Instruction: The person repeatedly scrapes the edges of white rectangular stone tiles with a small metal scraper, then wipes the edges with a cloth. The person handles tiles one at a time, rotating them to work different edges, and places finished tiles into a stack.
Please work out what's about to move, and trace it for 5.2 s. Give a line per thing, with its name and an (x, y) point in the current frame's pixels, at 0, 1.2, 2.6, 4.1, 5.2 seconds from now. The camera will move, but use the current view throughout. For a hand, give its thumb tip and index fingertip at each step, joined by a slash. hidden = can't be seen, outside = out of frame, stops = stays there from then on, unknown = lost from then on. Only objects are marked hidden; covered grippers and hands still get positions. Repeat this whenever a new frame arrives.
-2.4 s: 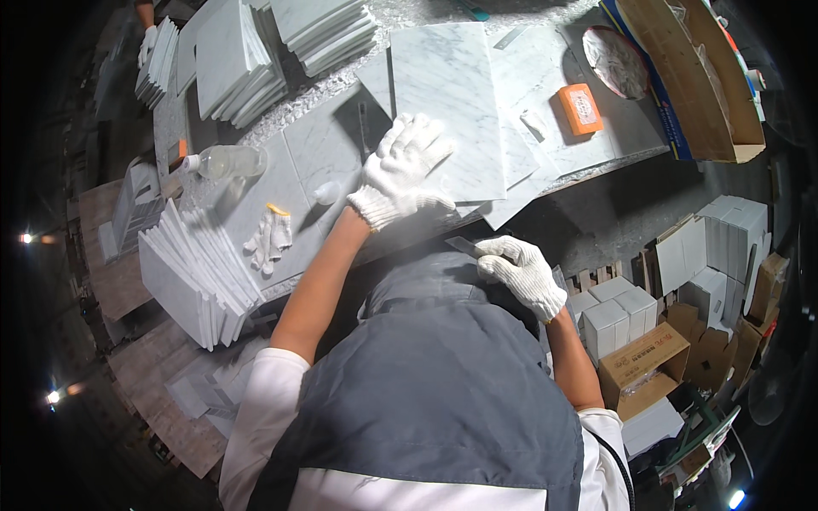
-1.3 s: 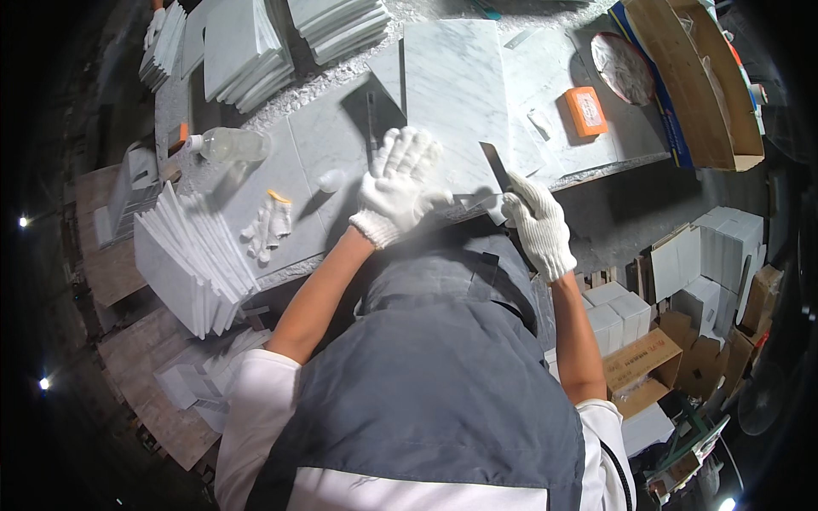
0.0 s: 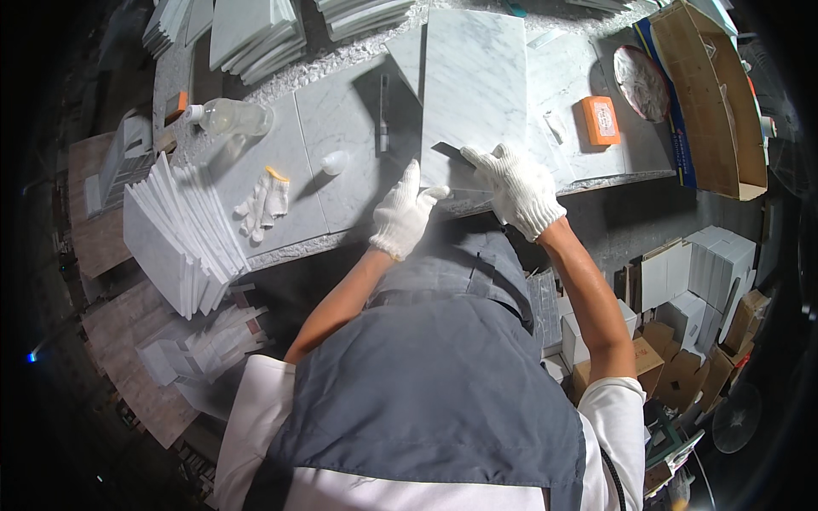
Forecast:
small metal scraper: (452, 152) (502, 215) (574, 171) (644, 116) (627, 124)
left hand: (443, 192)/(411, 164) (405, 209)/(393, 179) (452, 228)/(467, 200) (453, 197)/(446, 150) (454, 196)/(448, 151)
right hand: (497, 175)/(468, 150) (516, 239)/(509, 224) (583, 197)/(587, 190) (653, 135)/(656, 130) (643, 142)/(640, 134)

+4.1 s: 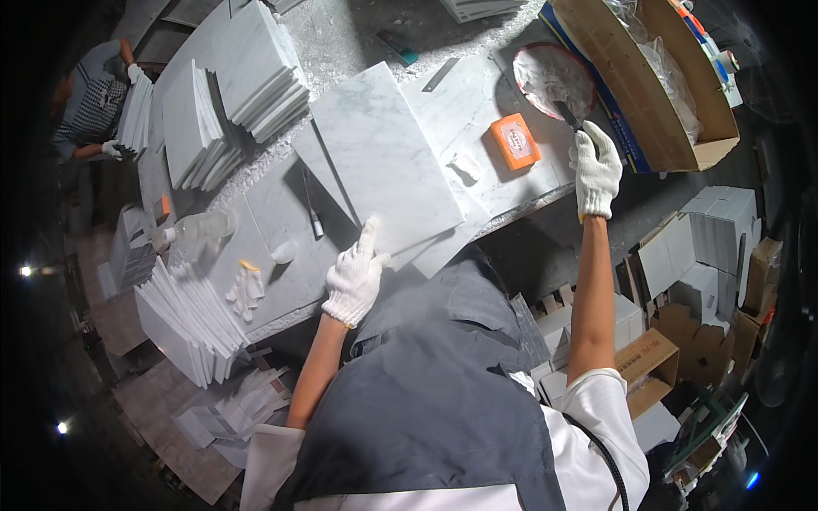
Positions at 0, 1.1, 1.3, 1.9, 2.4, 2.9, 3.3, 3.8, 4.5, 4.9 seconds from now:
small metal scraper: (567, 116) (548, 133) (503, 188) (435, 231) (461, 241) (423, 218) (399, 223) (446, 208) (484, 209) (484, 207)
small translucent glue bottle: (285, 252) (285, 252) (285, 252) (285, 252) (285, 252) (284, 252) (283, 253) (334, 245) (383, 231) (383, 234)
left hand: (387, 260)/(369, 221) (388, 260)/(371, 221) (392, 258)/(375, 219) (395, 257)/(382, 219) (322, 275)/(300, 268) (302, 244)/(281, 241) (301, 244)/(286, 237) (354, 244)/(330, 219) (374, 242)/(371, 222) (371, 236)/(374, 231)
right hand: (580, 134)/(586, 125) (569, 146)/(568, 137) (524, 201)/(521, 189) (455, 247)/(459, 229) (460, 260)/(458, 254) (439, 238)/(439, 218) (419, 234)/(399, 214) (456, 227)/(461, 206) (485, 238)/(488, 217) (487, 237)/(486, 216)

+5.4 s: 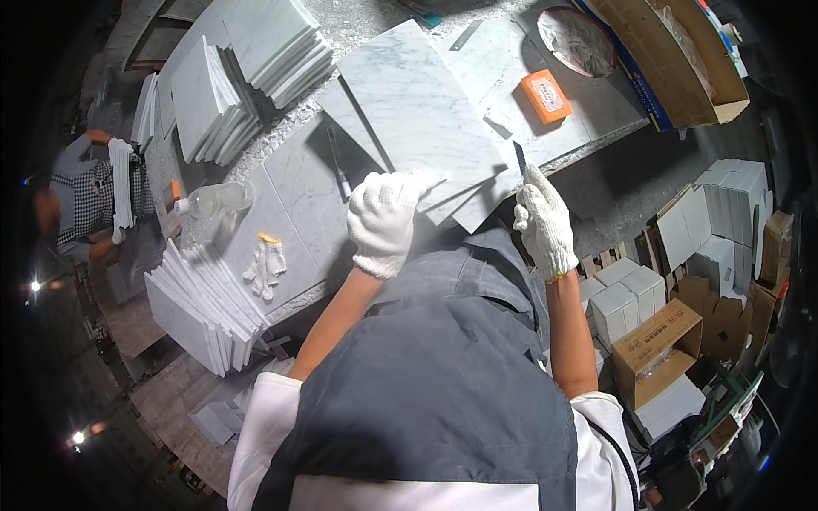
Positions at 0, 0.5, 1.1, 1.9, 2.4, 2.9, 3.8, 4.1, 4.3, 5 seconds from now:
small metal scraper: (520, 158) (520, 159) (520, 160) (525, 167) (519, 168) (514, 164) (538, 174) (545, 179) (511, 176) (451, 161)
small translucent glue bottle: (426, 180) (427, 181) (424, 183) (303, 212) stops
left hand: (411, 196)/(419, 173) (417, 191)/(420, 177) (409, 199)/(414, 176) (311, 210)/(293, 207) (320, 221)/(290, 217) (413, 224)/(383, 194) (457, 179)/(444, 121) (446, 211)/(435, 159) (447, 205)/(429, 155) (423, 198)/(397, 147)
right hand: (527, 187)/(523, 169) (528, 189)/(524, 171) (527, 188)/(525, 171) (524, 193)/(514, 192) (517, 190)/(511, 189) (518, 186)/(511, 185) (538, 196)/(532, 195) (542, 199)/(535, 194) (526, 196)/(520, 189) (470, 183)/(464, 162)

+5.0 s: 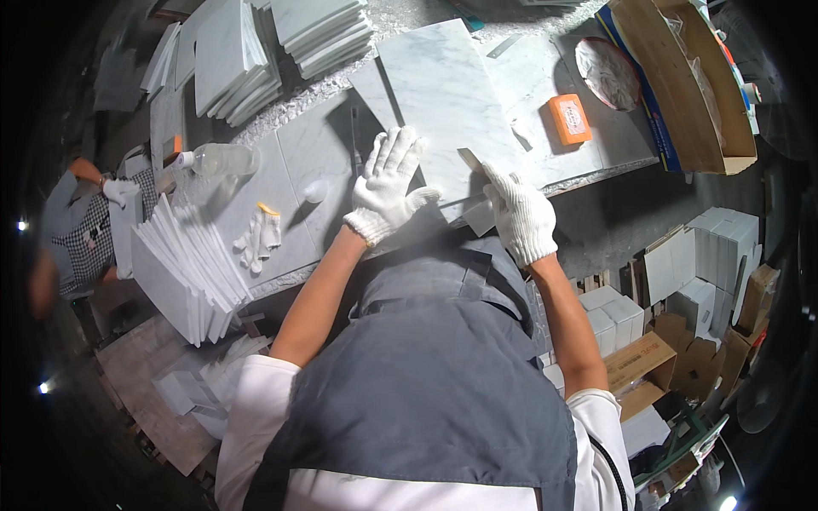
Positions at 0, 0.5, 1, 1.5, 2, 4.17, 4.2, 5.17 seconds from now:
small metal scraper: (473, 162) (465, 155) (455, 183) (452, 182) (461, 166) (548, 127) (536, 135) (493, 157)
left hand: (438, 193)/(420, 139) (441, 210)/(421, 138) (441, 210)/(420, 138) (442, 211)/(419, 138) (441, 209)/(421, 138) (487, 177)/(490, 179) stops
right hand: (488, 187)/(485, 166) (488, 181)/(480, 158) (494, 189)/(469, 174) (495, 184)/(464, 167) (502, 178)/(471, 167) (580, 130)/(582, 120) (569, 136)/(572, 127) (512, 180)/(506, 162)

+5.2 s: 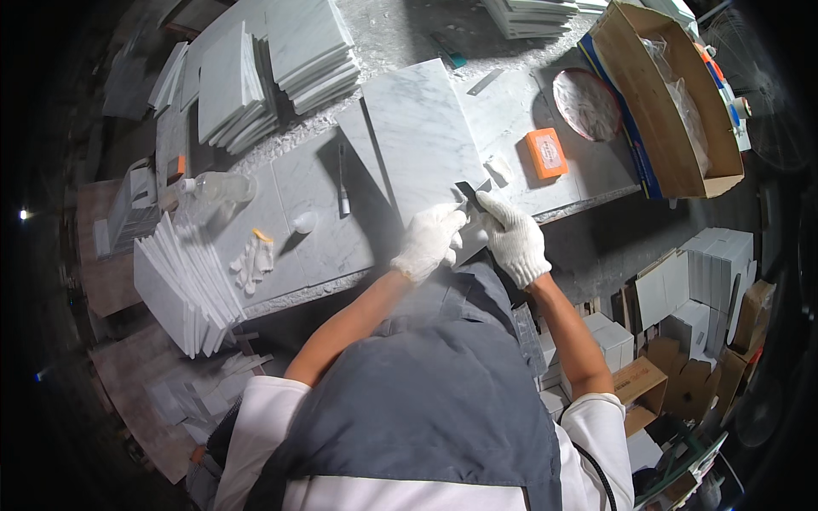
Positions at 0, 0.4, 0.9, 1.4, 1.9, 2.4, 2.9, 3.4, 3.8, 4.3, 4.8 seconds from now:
small metal scraper: (469, 193) (458, 196) (458, 199) (458, 200) (474, 188) (481, 183) (469, 190) (462, 195) (476, 186) (471, 205) (478, 207)
thin metal blade: (478, 192) (477, 192) (477, 191) (477, 193) (467, 200) (468, 200) (475, 193) (477, 191) (468, 198) (475, 206) (472, 210)
left hand: (460, 216)/(466, 215) (460, 214)/(466, 218) (460, 215)/(465, 223) (458, 216)/(465, 220) (459, 215)/(466, 215) (460, 214)/(467, 219) (458, 213)/(465, 212) (459, 215)/(463, 216) (461, 214)/(464, 217) (453, 219)/(441, 224) (449, 224)/(445, 217)
right hand: (486, 216)/(482, 197) (475, 217)/(474, 197) (483, 212)/(472, 197) (477, 217)/(468, 195) (491, 215)/(486, 195) (493, 204)/(485, 182) (487, 213)/(482, 194) (479, 224)/(475, 206) (481, 216)/(482, 194) (486, 231)/(481, 209) (491, 239)/(479, 209)

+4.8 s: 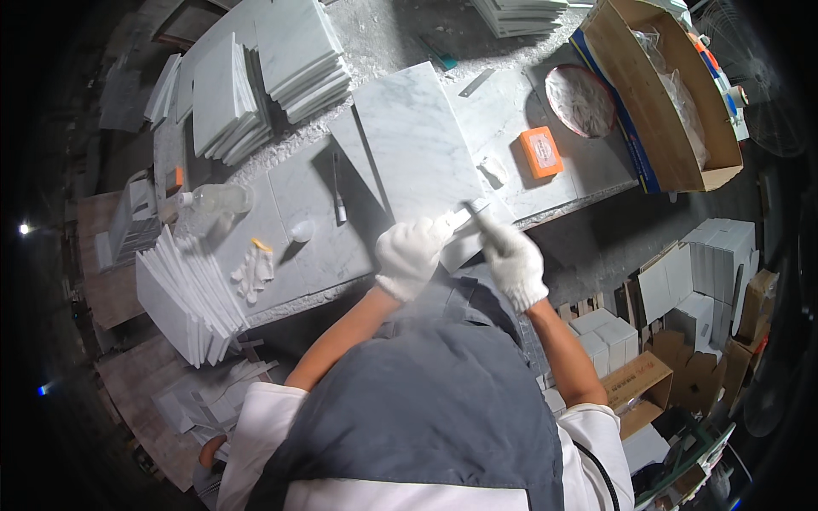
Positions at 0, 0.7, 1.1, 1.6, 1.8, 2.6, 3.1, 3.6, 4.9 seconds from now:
small metal scraper: (472, 211) (525, 178) (570, 157) (589, 132) (591, 130) (547, 155) (589, 122) stops
thin metal blade: (468, 213) (500, 196) hidden hidden hidden hidden hidden hidden hidden
small white cloth: (492, 171) (492, 171) (492, 171) (492, 171) (492, 171) (492, 171) (492, 171) (490, 174) (429, 103)
left hand: (445, 228)/(441, 221) (477, 213)/(474, 199) (516, 145)/(506, 146) (544, 107)/(537, 107) (556, 105)/(536, 95) (549, 168)/(544, 179) (453, 176)/(448, 147) (519, 255)/(526, 224) (478, 228)/(468, 200)
right hand: (487, 241)/(474, 212) (518, 198)/(529, 174) (577, 172)/(577, 161) (602, 142)/(603, 139) (607, 140)/(607, 136) (571, 166)/(569, 154) (590, 126)/(593, 122) (492, 188)/(497, 174) (442, 120)/(438, 107)

